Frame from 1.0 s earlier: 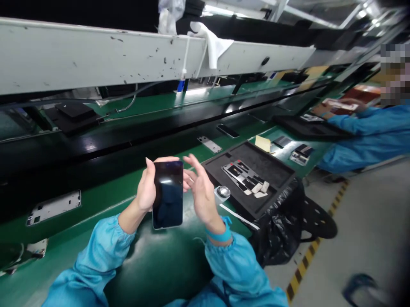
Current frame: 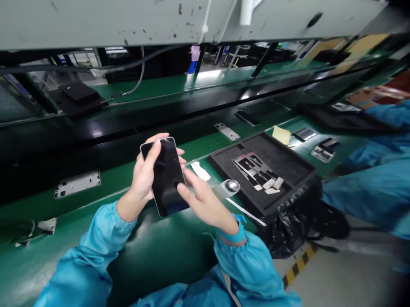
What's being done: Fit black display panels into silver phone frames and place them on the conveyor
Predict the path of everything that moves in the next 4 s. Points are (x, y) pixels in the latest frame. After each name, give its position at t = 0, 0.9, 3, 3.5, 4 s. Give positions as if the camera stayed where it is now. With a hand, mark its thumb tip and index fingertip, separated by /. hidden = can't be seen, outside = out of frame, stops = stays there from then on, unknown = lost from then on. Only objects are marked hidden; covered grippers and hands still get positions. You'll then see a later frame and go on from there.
assembled phone with black display: (166, 177) (166, 178) hidden (212, 127) (212, 127)
black display panel: hidden hidden (283, 161) (266, 163) (266, 155)
left hand: (162, 137)/(168, 137) (163, 154)/(157, 141) (238, 131)/(239, 115) unknown
right hand: (179, 182)/(174, 189) (166, 216)/(163, 222) (280, 169)/(279, 166) (257, 175)/(264, 167) (265, 162)/(271, 171)

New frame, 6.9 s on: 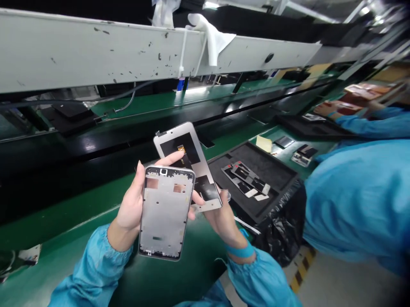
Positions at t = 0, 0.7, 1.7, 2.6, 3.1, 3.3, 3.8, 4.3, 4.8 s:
silver phone frame: (165, 213) (158, 184) (150, 178) (166, 185) (163, 181) (174, 197) (193, 215) (165, 186) (155, 184)
black display panel: (189, 164) (210, 185) (193, 192) (170, 181) (169, 179) (173, 197) (186, 213) (163, 185) (159, 182)
left hand: (142, 156)/(182, 150) (128, 149)/(153, 139) (122, 147)/(136, 135) (163, 162)/(161, 153) (157, 158)/(164, 145) (156, 153)/(183, 162) (191, 180)/(200, 182) (140, 145)/(154, 148) (110, 154)/(136, 145)
right hand: (226, 186)/(189, 179) (211, 209)/(194, 186) (196, 223)/(187, 190) (171, 208)/(173, 170) (164, 201)/(165, 179) (195, 186)/(190, 159) (200, 180)/(197, 197) (192, 190)/(183, 213) (179, 204)/(190, 223)

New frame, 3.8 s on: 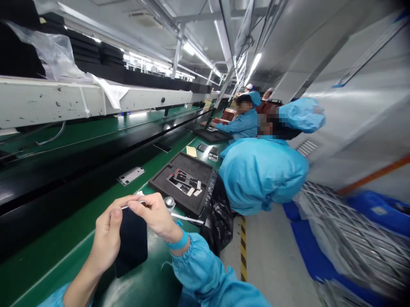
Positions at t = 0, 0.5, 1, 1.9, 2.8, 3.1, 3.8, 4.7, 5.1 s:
silver phone frame: (131, 239) (103, 219) (90, 222) (88, 219) (125, 225) (118, 189) hidden hidden hidden
black display panel: (131, 239) (101, 220) (90, 222) (85, 219) (132, 222) (124, 187) (138, 166) stops
silver phone frame: (131, 176) (131, 176) (131, 176) (131, 176) (131, 176) (131, 176) (131, 176) (163, 150) (100, 177)
left hand: (120, 205)/(137, 203) (65, 184)/(85, 182) (19, 206)/(61, 185) (16, 198)/(62, 183) (100, 184)/(122, 183) (100, 170)/(111, 169) (129, 150)/(126, 149) (153, 156)/(143, 148) (61, 166)/(81, 163)
right hand: (128, 203)/(137, 218) (128, 214)/(130, 240) (119, 232)/(138, 247) (125, 215)/(125, 245) (182, 185)/(160, 181) (188, 183)/(191, 177) (188, 188)/(191, 182) (188, 185)/(193, 179) (187, 186)/(193, 178)

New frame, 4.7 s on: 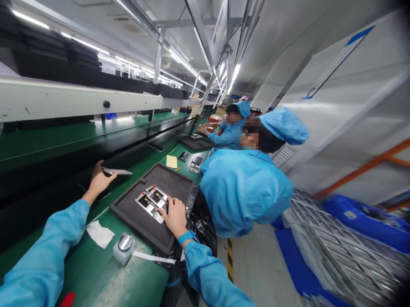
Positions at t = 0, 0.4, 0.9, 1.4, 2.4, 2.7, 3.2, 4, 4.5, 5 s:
silver phone frame: (117, 171) (16, 214) (58, 214) (84, 246) (45, 183) (76, 204) (74, 251) (60, 244) (32, 220) (17, 223)
black display panel: (159, 198) (160, 198) (145, 186) (37, 203) outside outside (12, 204) (68, 196) (4, 257) (7, 255)
clear film scraps with red tabs: (67, 299) (67, 299) (67, 299) (67, 299) (67, 299) (67, 306) outside stops
left hand: (118, 173)/(106, 162) outside outside/(7, 194) outside/(55, 199) outside outside/(8, 186) outside/(31, 201) outside outside unknown
right hand: (160, 207)/(167, 198) (159, 209)/(166, 198) (137, 183)/(147, 185) (54, 203)/(67, 194) (53, 279)/(58, 287) (67, 299)/(70, 302) (19, 227)/(32, 232) (62, 242)/(44, 209) (10, 292)/outside (8, 294)/(0, 251)

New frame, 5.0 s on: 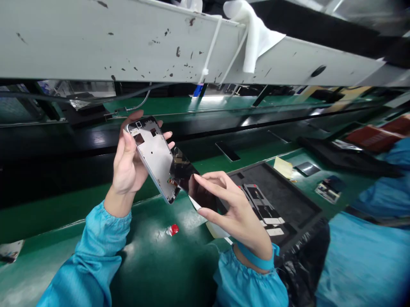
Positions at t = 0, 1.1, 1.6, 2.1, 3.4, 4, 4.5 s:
silver phone frame: (156, 159) (177, 172) (197, 199) (207, 212) (151, 166) (152, 165) (153, 170)
black display panel: (193, 182) (186, 167) (212, 202) (206, 212) (147, 167) (152, 165) hidden
left hand: (130, 126)/(144, 117) (177, 153)/(171, 137) (183, 144)/(205, 159) (209, 173)/(226, 180) (109, 132)/(132, 116) (107, 130)/(130, 114) (116, 121)/(159, 123)
right hand: (194, 207)/(191, 177) (170, 198)/(176, 161) (227, 171)/(195, 157) (223, 176)/(215, 201) (171, 192)/(175, 217) (148, 209)/(164, 230) (180, 190)/(167, 200)

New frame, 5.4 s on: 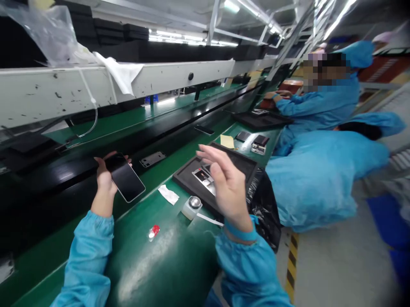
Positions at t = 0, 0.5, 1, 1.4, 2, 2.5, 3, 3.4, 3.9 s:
silver phone frame: (125, 177) (131, 174) (135, 172) hidden hidden hidden hidden hidden hidden
black display panel: (125, 177) (138, 171) (144, 168) (153, 164) stops
silver phone frame: (152, 159) (152, 159) (152, 159) (152, 159) (152, 159) (164, 144) (119, 184) (116, 195) (162, 223)
black display panel: hidden (213, 171) (209, 172) (211, 172) (205, 185) (203, 183) (208, 175) (219, 174) (148, 185)
right hand: (209, 161)/(198, 146) (214, 176)/(214, 170) (212, 179)/(212, 172) (212, 179)/(215, 169) (200, 186)/(204, 180) (197, 189)/(205, 180) (203, 193)/(206, 184) (209, 180)/(227, 190) (149, 201)/(156, 212)

